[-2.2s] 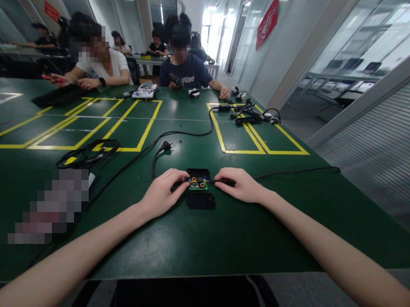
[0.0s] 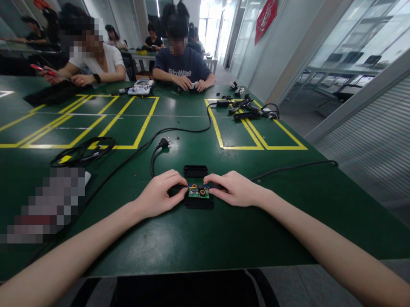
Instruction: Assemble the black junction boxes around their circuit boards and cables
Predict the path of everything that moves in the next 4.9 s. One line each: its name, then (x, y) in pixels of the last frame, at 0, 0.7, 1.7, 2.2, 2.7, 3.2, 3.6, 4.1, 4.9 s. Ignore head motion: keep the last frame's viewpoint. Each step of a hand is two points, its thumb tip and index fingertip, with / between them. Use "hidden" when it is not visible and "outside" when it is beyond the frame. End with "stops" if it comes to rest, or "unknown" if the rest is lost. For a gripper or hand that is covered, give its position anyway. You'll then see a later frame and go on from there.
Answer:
green circuit board with black power cables: (199, 191) (199, 201) (197, 187) (196, 184) (201, 186) (202, 188) (202, 189) hidden hidden
black junction box base: (199, 203) (199, 205) (197, 191) (196, 188) (201, 190) (202, 192) (202, 193) (201, 193) (204, 197)
black junction box lid: (195, 171) (195, 171) (195, 171) (195, 171) (197, 172) (201, 175) (203, 176) (201, 186) (204, 190)
left hand: (185, 189)/(187, 190) (185, 197)/(187, 199) (182, 187)/(186, 190) (182, 183)/(185, 187) (180, 192)/(190, 189) (189, 194)/(194, 171) (189, 194)/(196, 171) (188, 193)/(195, 185) (192, 199)/(194, 192)
right hand: (208, 191)/(204, 187) (209, 199)/(205, 197) (211, 186)/(208, 187) (210, 185)/(210, 188) (209, 173)/(204, 172) (209, 176)/(208, 168) (211, 181)/(211, 175) (210, 193)/(207, 184) (208, 197)/(197, 186)

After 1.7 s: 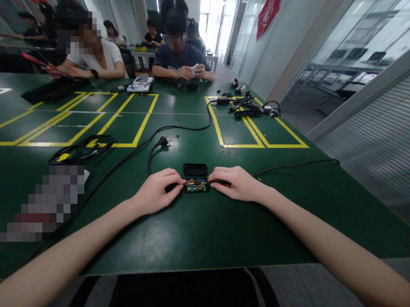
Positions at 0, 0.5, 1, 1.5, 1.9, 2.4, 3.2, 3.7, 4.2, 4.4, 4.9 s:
black junction box base: (197, 189) (196, 186) (201, 188) (202, 190) (202, 191) (201, 192) (204, 195) (202, 200) stops
black junction box lid: (195, 170) (195, 170) (196, 170) (200, 173) (203, 175) (201, 185) (204, 188) (202, 195) stops
left hand: (182, 185)/(185, 188) (182, 181)/(185, 185) (179, 190)/(189, 187) (188, 193)/(193, 169) (188, 192)/(196, 169) (188, 192)/(195, 183) (192, 197)/(193, 190) (193, 198)/(192, 192) (199, 204)/(189, 198) (200, 204)/(189, 199) (201, 205)/(193, 197)
right hand: (211, 185)/(208, 185) (210, 183)/(210, 187) (209, 171)/(204, 171) (209, 174)/(208, 166) (211, 179)/(211, 173) (209, 192)/(207, 183) (208, 196)/(197, 184) (206, 200)/(196, 193) (200, 208)/(201, 197) (200, 207)/(198, 194) (204, 204)/(197, 190)

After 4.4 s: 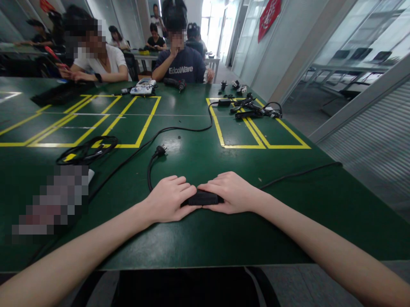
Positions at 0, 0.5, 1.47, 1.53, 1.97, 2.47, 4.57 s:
black junction box base: (202, 202) (203, 202) (196, 194) (197, 196) (218, 169) (283, 133) (267, 145)
black junction box lid: (202, 197) (203, 197) (195, 189) (196, 191) (218, 164) (284, 129) hidden
left hand: (200, 203)/(190, 198) (202, 204)/(194, 196) (199, 198)/(187, 195) (199, 197)/(186, 197) (193, 188)/(198, 168) (193, 195)/(200, 181) (192, 198)/(199, 190)
right hand: (201, 207)/(199, 194) (205, 203)/(198, 190) (202, 199)/(192, 184) (201, 203)/(189, 186) (219, 173)/(211, 157) (284, 128)/(284, 122) (266, 147)/(270, 144)

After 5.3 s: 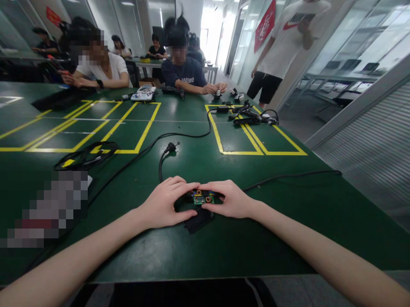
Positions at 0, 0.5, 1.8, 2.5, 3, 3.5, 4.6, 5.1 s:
green circuit board with black power cables: (203, 198) (201, 197) (197, 185) (197, 181) (198, 183) (199, 191) (200, 194) (198, 185)
black junction box base: (199, 221) (199, 221) (199, 221) (199, 221) (199, 221) (199, 221) (200, 198) (198, 189)
left hand: (195, 211)/(200, 187) (197, 209)/(196, 183) (185, 183)/(188, 178) (184, 180)/(188, 176) (184, 183)/(187, 182) (184, 189)/(188, 188) (185, 193)/(189, 192) (184, 185)/(188, 184)
right hand: (202, 207)/(194, 193) (201, 206)/(193, 184) (207, 192)/(199, 176) (211, 183)/(207, 176) (215, 187)/(202, 176) (211, 194)/(202, 185) (215, 194)/(215, 194) (212, 184)/(209, 185)

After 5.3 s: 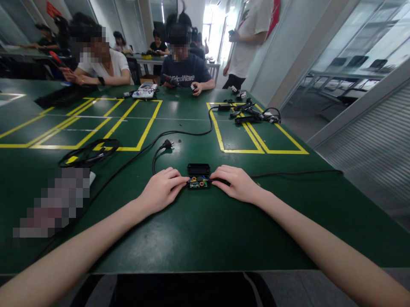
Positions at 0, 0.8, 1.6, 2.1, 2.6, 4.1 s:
black junction box lid: (199, 169) (199, 169) (198, 170) (200, 172) (199, 175) (199, 183)
left hand: (185, 183)/(189, 181) (183, 183)/(190, 181) (190, 192)/(193, 174) (188, 190)/(192, 177) (189, 190)/(191, 182) (191, 187)/(195, 178)
right hand: (212, 182)/(209, 182) (212, 183)/(212, 188) (209, 173)/(201, 166) (209, 175)/(204, 167) (208, 176)/(203, 175) (204, 189)/(196, 177)

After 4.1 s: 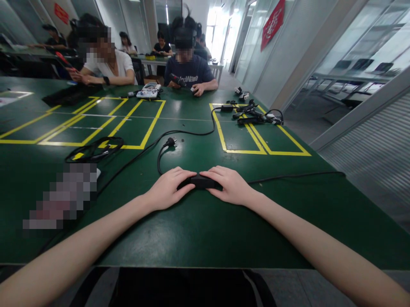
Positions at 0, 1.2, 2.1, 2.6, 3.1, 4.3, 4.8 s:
black junction box base: (202, 186) (199, 195) (201, 192) (199, 190) (199, 191) (265, 133) (269, 141)
black junction box lid: (202, 181) (199, 190) (201, 187) (198, 185) (198, 185) (266, 130) (274, 136)
left hand: (193, 186)/(197, 177) (200, 198)/(197, 188) (200, 194)/(192, 189) (200, 196)/(194, 186) (199, 194)/(191, 188) (192, 188)/(200, 174) (193, 192)/(197, 185)
right hand: (206, 188)/(198, 176) (205, 195)/(193, 182) (202, 194)/(202, 187) (202, 193)/(201, 184) (203, 194)/(201, 185) (260, 139)/(266, 123) unknown

